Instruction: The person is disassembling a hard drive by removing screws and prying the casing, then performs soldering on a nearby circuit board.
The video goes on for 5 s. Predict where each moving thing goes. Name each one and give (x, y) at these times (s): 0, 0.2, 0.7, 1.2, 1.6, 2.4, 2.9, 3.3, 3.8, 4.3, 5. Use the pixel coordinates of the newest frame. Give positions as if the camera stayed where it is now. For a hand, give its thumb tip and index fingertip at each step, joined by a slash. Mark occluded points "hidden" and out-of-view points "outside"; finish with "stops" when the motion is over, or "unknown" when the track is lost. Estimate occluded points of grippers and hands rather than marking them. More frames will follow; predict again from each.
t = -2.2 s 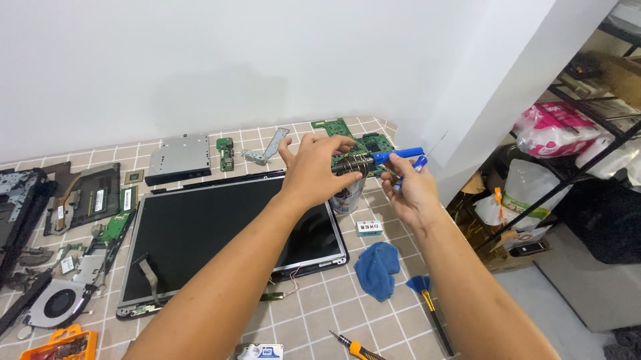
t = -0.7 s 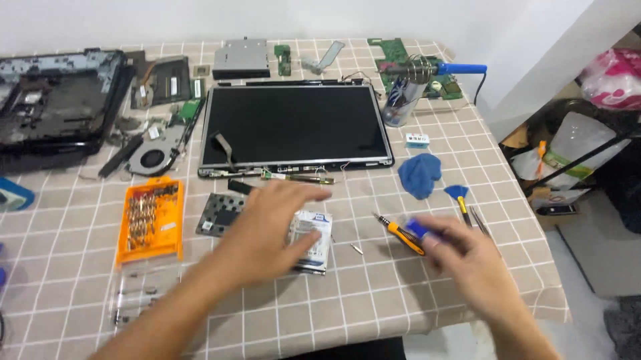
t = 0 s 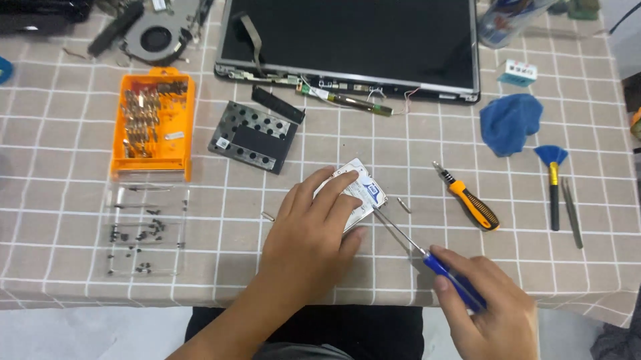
blue-handled screwdriver: (433, 262) (423, 265) (424, 273) (424, 275) (422, 274) (422, 274) (413, 281) (405, 282) (436, 261) (429, 269) (424, 266)
laptop hard drive: (343, 200) (348, 202) (354, 203) (353, 205) (352, 204) (355, 205) (353, 204) (352, 201) (351, 200) (349, 198) (346, 197)
left hand: (356, 227)/(356, 202) (359, 220)/(355, 176) (357, 216)/(359, 170) (382, 229)/(358, 173) (394, 228)/(359, 174) (391, 228)/(358, 173) (386, 227)/(356, 173) (357, 212)/(358, 173) (357, 215)/(358, 174) (353, 191)/(360, 193) (352, 179)/(356, 196)
right hand: (437, 278)/(433, 251) (424, 279)/(422, 255) (427, 284)/(424, 266) (435, 286)/(425, 263) (433, 288)/(427, 268) (433, 294)/(424, 267) (424, 288)/(407, 280) (418, 292)/(406, 281) (449, 270)/(438, 253) (440, 281)/(427, 263) (435, 279)/(423, 256)

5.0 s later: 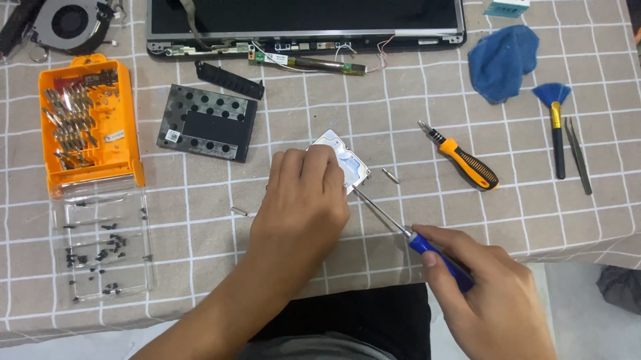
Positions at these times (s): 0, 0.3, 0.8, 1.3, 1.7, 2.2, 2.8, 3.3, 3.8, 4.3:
blue-handled screwdriver: (418, 242) (416, 241) (406, 242) (389, 245) (472, 194) (394, 132) (390, 126) (382, 125) (374, 124) (372, 122)
white and silver hard drive label: (345, 166) (346, 166) (347, 165) (346, 166) (357, 168) (326, 141) (351, 163) (346, 154) (332, 149) (323, 155)
left hand: (320, 159)/(328, 178) (322, 161)/(330, 168) (329, 176)/(333, 183) (336, 185)/(338, 182) (343, 188)/(344, 170) (348, 175)/(353, 167) (342, 169)/(340, 168) (354, 167)/(337, 162) (331, 159)/(326, 164) (348, 172)/(320, 157)
right hand: (430, 256)/(415, 231) (427, 256)/(412, 230) (417, 257)/(405, 233) (414, 252)/(401, 227) (448, 216)/(456, 192) (382, 165)/(396, 158) (369, 164)/(392, 157) (359, 160)/(385, 152) (355, 160)/(381, 154) (355, 159)/(378, 154)

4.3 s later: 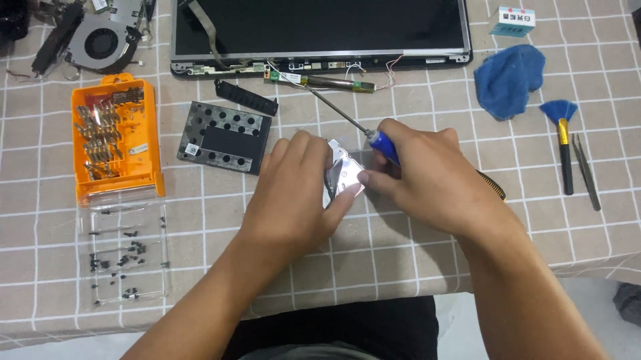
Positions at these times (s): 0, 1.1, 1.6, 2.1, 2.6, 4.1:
blue-handled screwdriver: (379, 140) (367, 143) (356, 134) (354, 133) (356, 133) (346, 137)
laptop hard drive: (333, 180) (327, 184) (333, 183) (328, 188) (321, 193) (313, 198)
white and silver hard drive label: (332, 170) (318, 160) (326, 175) (302, 167) (286, 194) (258, 222)
perforated metal drive caddy: (224, 137) (224, 137) (224, 137) (216, 132) (205, 134) (205, 134)
left hand: (355, 187)/(328, 172) (321, 166)/(318, 166) (340, 185)/(324, 175) (306, 159)/(309, 175) (277, 186)/(268, 196) (237, 226)/(228, 256)
right hand: (362, 174)/(384, 170) (349, 173)/(377, 171) (345, 176)/(370, 163) (341, 171)/(361, 158) (340, 175)/(361, 162) (320, 180)/(353, 159)

